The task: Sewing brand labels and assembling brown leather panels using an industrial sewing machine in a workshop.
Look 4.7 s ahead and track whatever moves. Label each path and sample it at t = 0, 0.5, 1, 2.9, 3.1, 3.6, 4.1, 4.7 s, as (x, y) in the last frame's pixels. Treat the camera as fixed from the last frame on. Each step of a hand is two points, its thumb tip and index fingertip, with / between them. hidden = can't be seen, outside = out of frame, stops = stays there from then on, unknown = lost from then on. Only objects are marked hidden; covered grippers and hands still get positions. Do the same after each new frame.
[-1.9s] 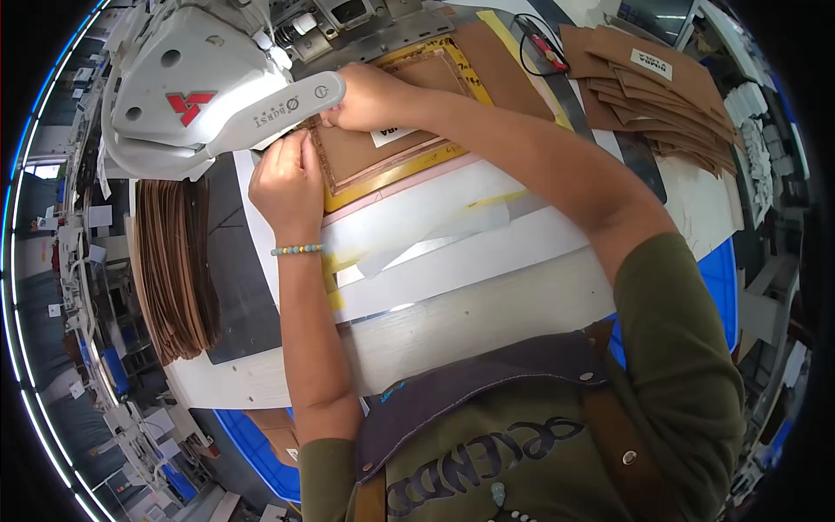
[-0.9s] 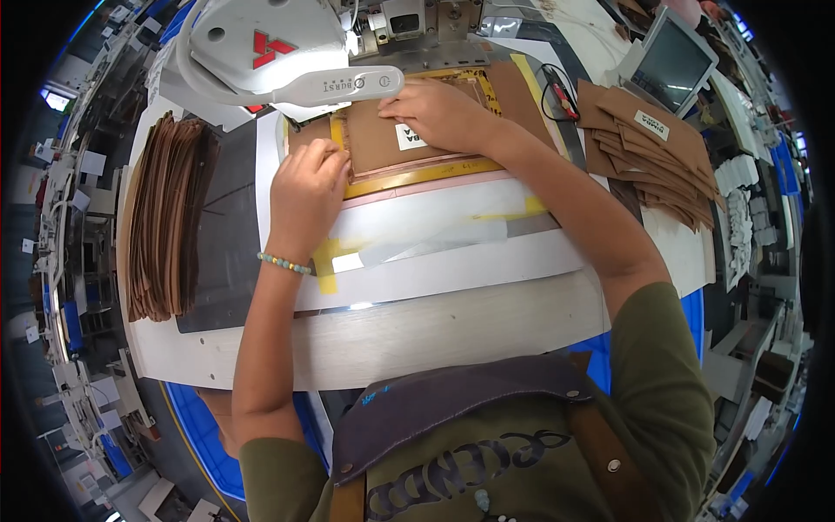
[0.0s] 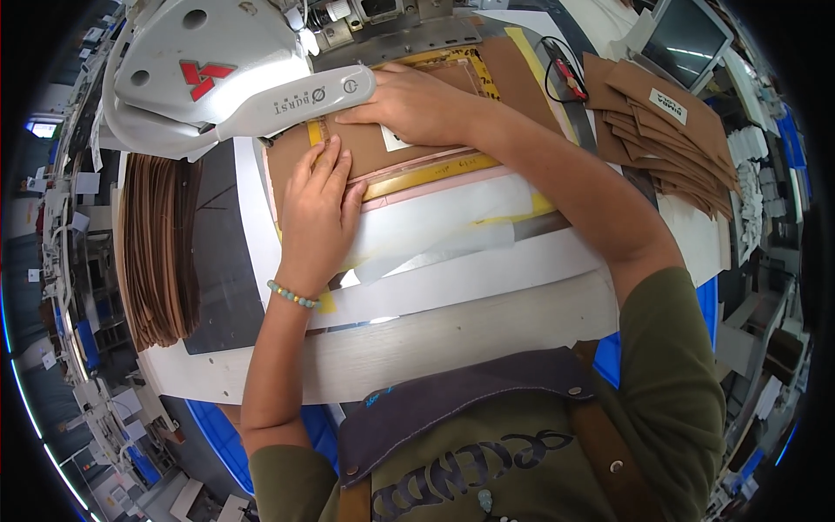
brown panel with white brand label: (397, 133) (396, 134) (399, 147) (407, 146) (406, 146) (397, 149) (358, 157) (326, 167)
yellow sewing template frame: (399, 127) (399, 127) (399, 127) (411, 145) (409, 145) (399, 146) (362, 156) (325, 173)
left hand: (355, 183)/(346, 151) (360, 187)/(344, 147) (363, 200)/(348, 166) (367, 183)/(346, 141) (366, 182)/(347, 142) (362, 177)/(342, 146) (386, 180)/(392, 146) (374, 175)/(373, 143)
right hand: (375, 113)/(341, 118) (372, 113)/(342, 122) (374, 130)/(342, 132) (501, 129)/(472, 103) (501, 127)/(471, 103) (488, 128)/(463, 108) (452, 137)/(434, 117) (408, 147)/(395, 131)

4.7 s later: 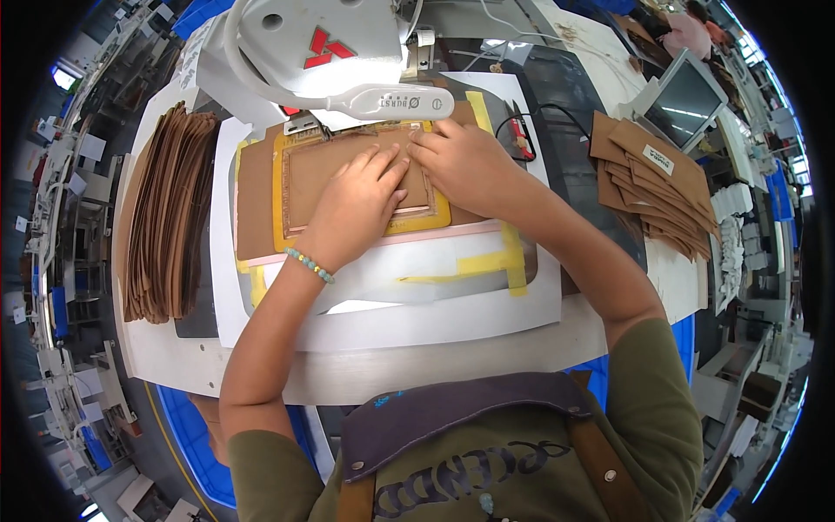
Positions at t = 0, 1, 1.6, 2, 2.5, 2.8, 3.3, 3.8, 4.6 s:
brown panel with white brand label: (355, 176) (327, 184) (325, 177) (322, 174) (321, 176) (320, 177) (319, 176) (322, 174) (321, 166)
yellow sewing template frame: (357, 180) (327, 183) (326, 182) (326, 182) (326, 182) (325, 182) (324, 182) (325, 180) (323, 172)
left hand: (399, 192)/(403, 162) (356, 225)/(372, 198) (352, 211)/(356, 191) (359, 216)/(364, 193) (360, 214)/(379, 191) (365, 223)/(383, 196) (360, 218)/(377, 193) (353, 207)/(372, 183) (351, 214)/(376, 190)
right hand: (431, 172)/(422, 156) (437, 174)/(426, 162) (403, 189)/(398, 188) (398, 197)/(395, 195) (391, 206)/(390, 197) (409, 219)/(402, 205) (425, 228)/(398, 214) (423, 235)/(394, 217) (419, 225)/(397, 212)

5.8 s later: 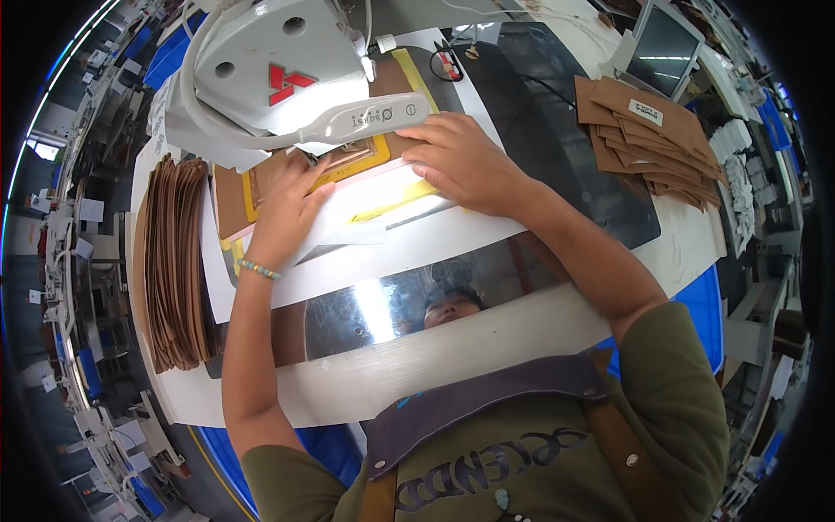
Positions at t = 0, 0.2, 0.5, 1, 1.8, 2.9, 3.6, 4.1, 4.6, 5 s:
brown panel with white brand label: (313, 146) (303, 155) (304, 155) (339, 139) (364, 141) (270, 225) (238, 442) (276, 439) (281, 462) (281, 462)
yellow sewing template frame: (313, 150) (312, 153) (310, 158) (349, 139) (416, 111) stops
left hand: (327, 188)/(322, 160) (260, 196)/(257, 173) (231, 210)/(230, 186) (264, 192)/(261, 166) (263, 194)/(263, 186) (226, 272)/(209, 284) (252, 511)/(252, 514) (287, 441)/(262, 454) (294, 434)/(306, 441) outside
right hand: (422, 172)/(412, 156) (422, 171)/(411, 157) (471, 149)/(463, 138) (524, 169)/(526, 170) (516, 85)/(514, 80) (521, 75)/(518, 69) (522, 66)/(517, 61) (523, 65)/(519, 59) (537, 67)/(531, 61) (586, 370)/(576, 354)

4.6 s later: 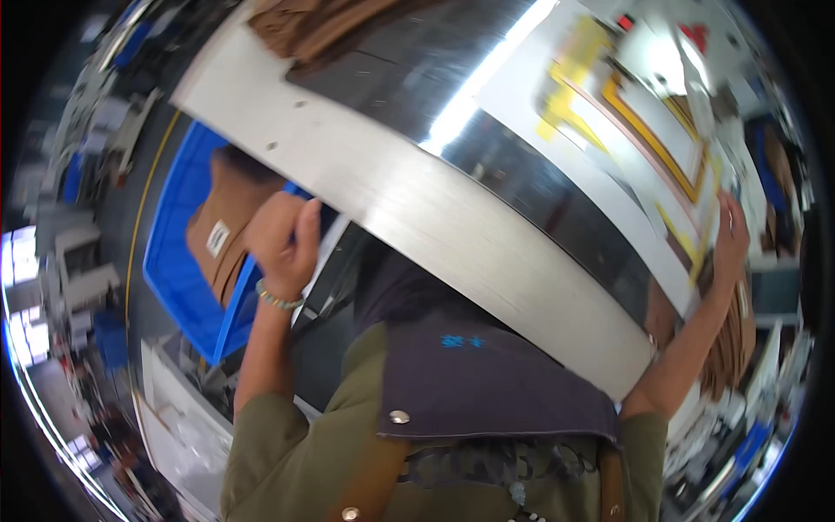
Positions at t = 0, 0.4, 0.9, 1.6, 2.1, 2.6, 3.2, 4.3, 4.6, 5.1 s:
left hand: (302, 198)/(302, 219) (416, 484)/(495, 427) (514, 473)/(540, 445) (484, 345)/(511, 299) (487, 336)/(532, 325) (478, 491)/(512, 501) outside (519, 491)/(499, 495) (546, 424)/(566, 433) (599, 309)/(613, 329)
right hand: (723, 202)/(721, 195) (604, 398)/(602, 380) (527, 370)/(537, 349) (499, 340)/(508, 324) (484, 313)/(486, 307) (489, 313)/(493, 304) (511, 313)/(511, 298) (505, 316)/(503, 301) (527, 372)/(538, 349) (532, 337)/(561, 322)

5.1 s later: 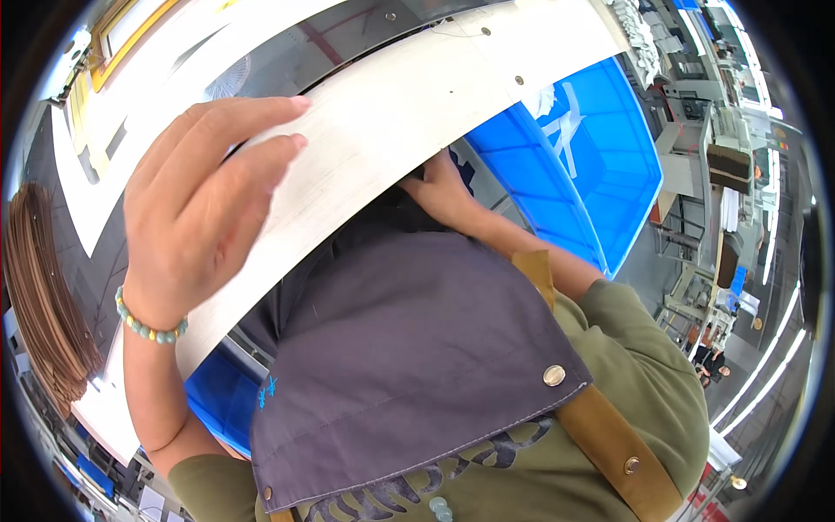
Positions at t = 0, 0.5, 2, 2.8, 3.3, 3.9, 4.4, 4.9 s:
bunch of white strips: (568, 125) (568, 125) (568, 125) (568, 125) (568, 125) (568, 125) (544, 131) (626, 114)
left hand: (261, 154)/(289, 137) (326, 262)/(364, 254) (249, 140)/(269, 100) (264, 146)/(283, 100) (314, 280)/(321, 224) (386, 486)/(386, 431) (301, 287)/(317, 240) (259, 253)/(265, 209)
right hand: (388, 183)/(386, 138) (332, 208)/(314, 178) (316, 213)/(310, 184) (316, 188)/(307, 160) (359, 169)/(352, 144) (490, 215)/(462, 185) (547, 121)/(562, 133) (629, 109)/(616, 101)

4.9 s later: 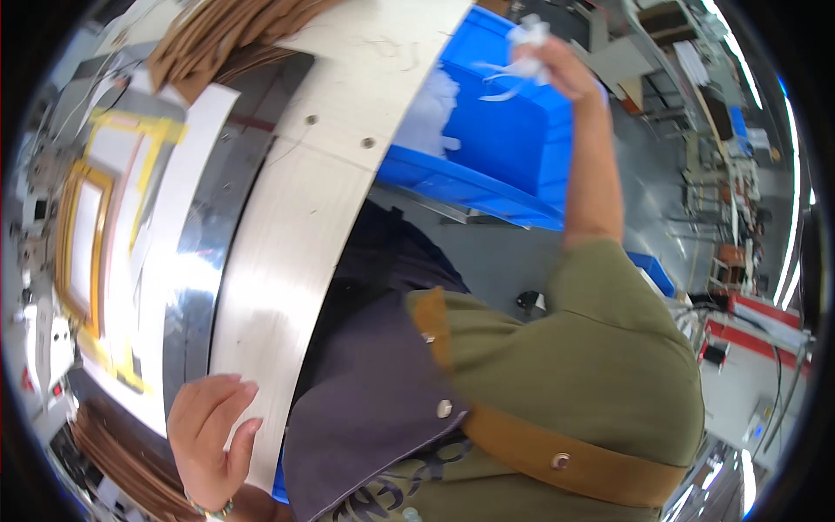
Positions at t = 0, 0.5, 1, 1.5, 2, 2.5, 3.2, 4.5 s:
bunch of white strips: (524, 55) (155, 240) (167, 259) stops
left hand: (258, 413)/(245, 387) (318, 410)/(304, 388) (298, 416)/(280, 398) (267, 360)/(265, 345) (270, 327)/(272, 322) (275, 328)/(275, 319) (287, 325)/(288, 312) (271, 333)/(274, 317)
right hand: (522, 49)/(506, 49) (108, 256)/(89, 240) (403, 297)/(390, 291) (357, 306)/(352, 301) (336, 299)/(332, 296) (325, 295)/(322, 283) (330, 289)/(315, 281) (356, 276)/(332, 232)

